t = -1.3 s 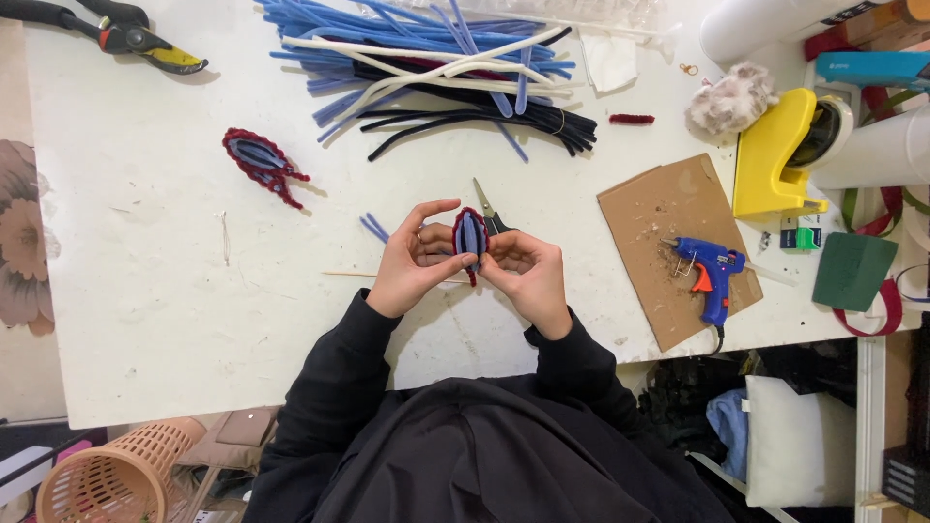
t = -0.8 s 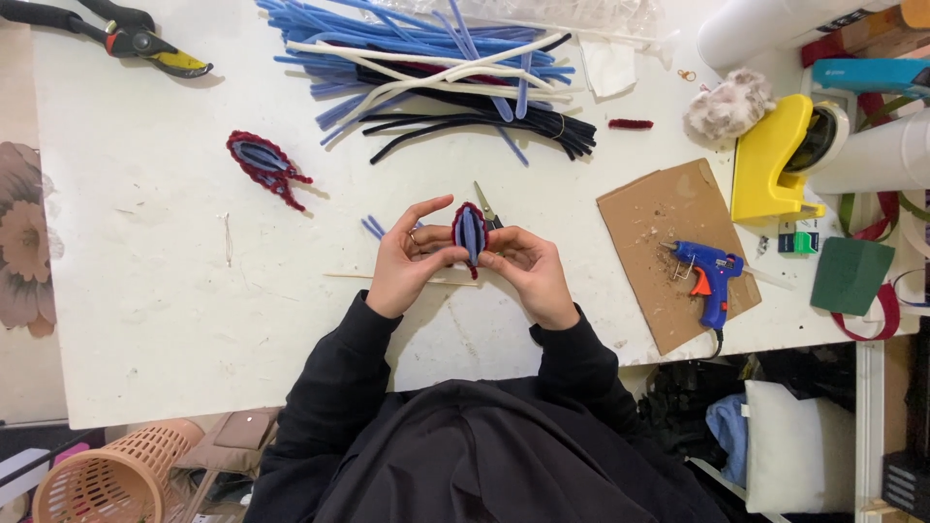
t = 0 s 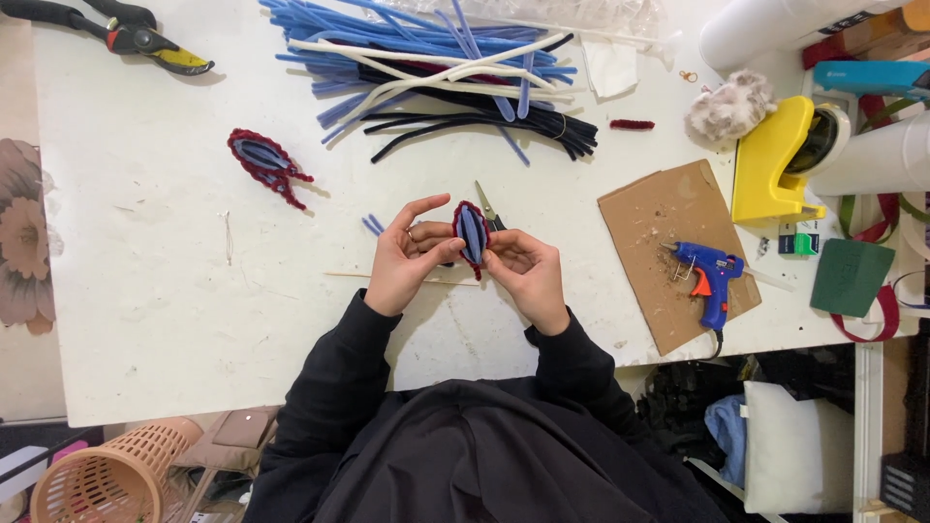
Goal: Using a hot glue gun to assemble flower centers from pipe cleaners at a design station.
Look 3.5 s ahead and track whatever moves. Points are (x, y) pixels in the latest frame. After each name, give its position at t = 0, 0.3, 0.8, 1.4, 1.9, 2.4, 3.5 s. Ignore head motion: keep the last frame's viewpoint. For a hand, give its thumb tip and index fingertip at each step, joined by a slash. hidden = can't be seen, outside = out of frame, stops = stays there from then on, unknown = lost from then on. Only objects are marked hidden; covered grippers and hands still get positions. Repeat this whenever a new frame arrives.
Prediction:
blue and burgundy pipe cleaner petal: (471, 232) (471, 232) (467, 232) (435, 178) (349, 169) stops
left hand: (462, 246)/(447, 196) (461, 246)/(446, 196) (445, 230)/(446, 196) (362, 220)/(371, 209) (422, 255)/(426, 252) (452, 295)/(458, 300) (365, 271)/(383, 280)
right hand: (477, 253)/(480, 238) (477, 255)/(480, 237) (465, 264)/(471, 241) (443, 208)/(450, 198) (467, 238)/(464, 231) (522, 297)/(523, 285) (435, 259)/(438, 248)

